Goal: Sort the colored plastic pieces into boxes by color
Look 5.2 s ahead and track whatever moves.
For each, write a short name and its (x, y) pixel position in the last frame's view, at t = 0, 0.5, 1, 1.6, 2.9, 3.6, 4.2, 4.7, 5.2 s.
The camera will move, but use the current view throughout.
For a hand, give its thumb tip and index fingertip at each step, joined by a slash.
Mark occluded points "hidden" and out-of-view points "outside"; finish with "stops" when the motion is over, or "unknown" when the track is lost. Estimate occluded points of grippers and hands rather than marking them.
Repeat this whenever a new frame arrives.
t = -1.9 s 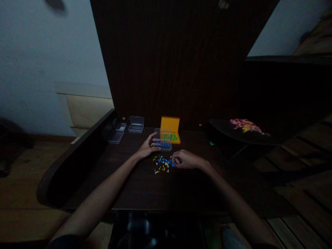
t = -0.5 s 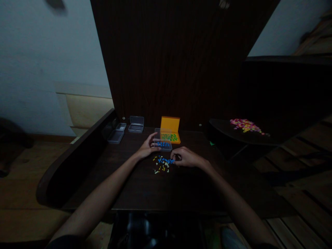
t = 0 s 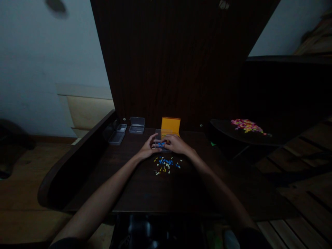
right hand: (163, 145)/(159, 143) (156, 145)/(156, 144) (157, 145)/(154, 145) (160, 144)/(157, 143) (158, 147)/(156, 146) (159, 145)/(156, 145) (162, 149)/(159, 148) (161, 145)/(158, 145) (173, 160)/(170, 159)

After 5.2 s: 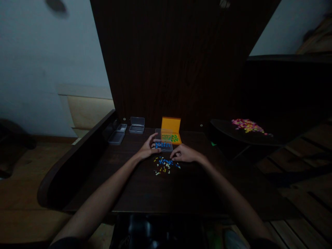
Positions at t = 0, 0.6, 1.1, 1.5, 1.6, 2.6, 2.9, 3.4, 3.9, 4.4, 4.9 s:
small blue plastic piece: hidden hidden hidden (171, 163) (171, 163) (173, 161) (172, 160) (176, 158) (169, 145) (169, 147) hidden
right hand: (173, 160)/(170, 160) (172, 163)/(172, 162) (174, 164)/(174, 163) (176, 162)/(169, 162) (176, 162)/(169, 162) (175, 161)/(172, 160) (175, 161)/(173, 160) (177, 159)/(175, 159) (170, 148)/(169, 149) (171, 146)/(169, 147) (178, 164)/(177, 163)

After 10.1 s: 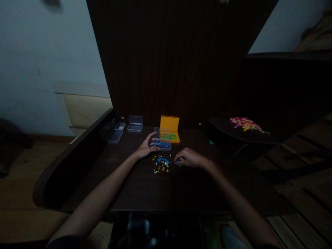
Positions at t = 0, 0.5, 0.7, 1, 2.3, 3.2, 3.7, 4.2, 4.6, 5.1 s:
small blue plastic piece: (176, 163) (175, 163) (175, 161) (170, 146) (163, 145) hidden hidden hidden hidden hidden
right hand: (178, 164)/(174, 163) (176, 162)/(173, 164) (176, 160)/(173, 162) (170, 147)/(168, 147) (165, 145)/(161, 146) (169, 145)/(165, 146) (171, 145)/(166, 147) unknown

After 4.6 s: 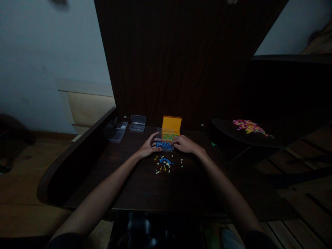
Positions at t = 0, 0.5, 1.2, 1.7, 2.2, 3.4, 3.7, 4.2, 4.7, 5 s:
small blue plastic piece: hidden hidden hidden hidden hidden (172, 163) (172, 163) (172, 163) (173, 162) (173, 144)
right hand: (174, 145)/(169, 146) (174, 145)/(169, 147) (174, 146)/(169, 146) (174, 146)/(170, 147) (173, 145)/(170, 146) (176, 148)/(170, 148) (175, 148)/(170, 149) (176, 161)/(173, 161) (176, 163)/(174, 165) (174, 147)/(173, 150)

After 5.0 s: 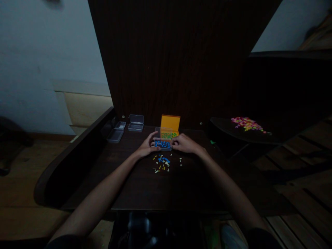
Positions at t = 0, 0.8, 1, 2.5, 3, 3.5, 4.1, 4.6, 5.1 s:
small blue plastic piece: hidden (169, 161) (169, 161) (171, 143) (168, 144) (168, 144) (167, 144) hidden hidden

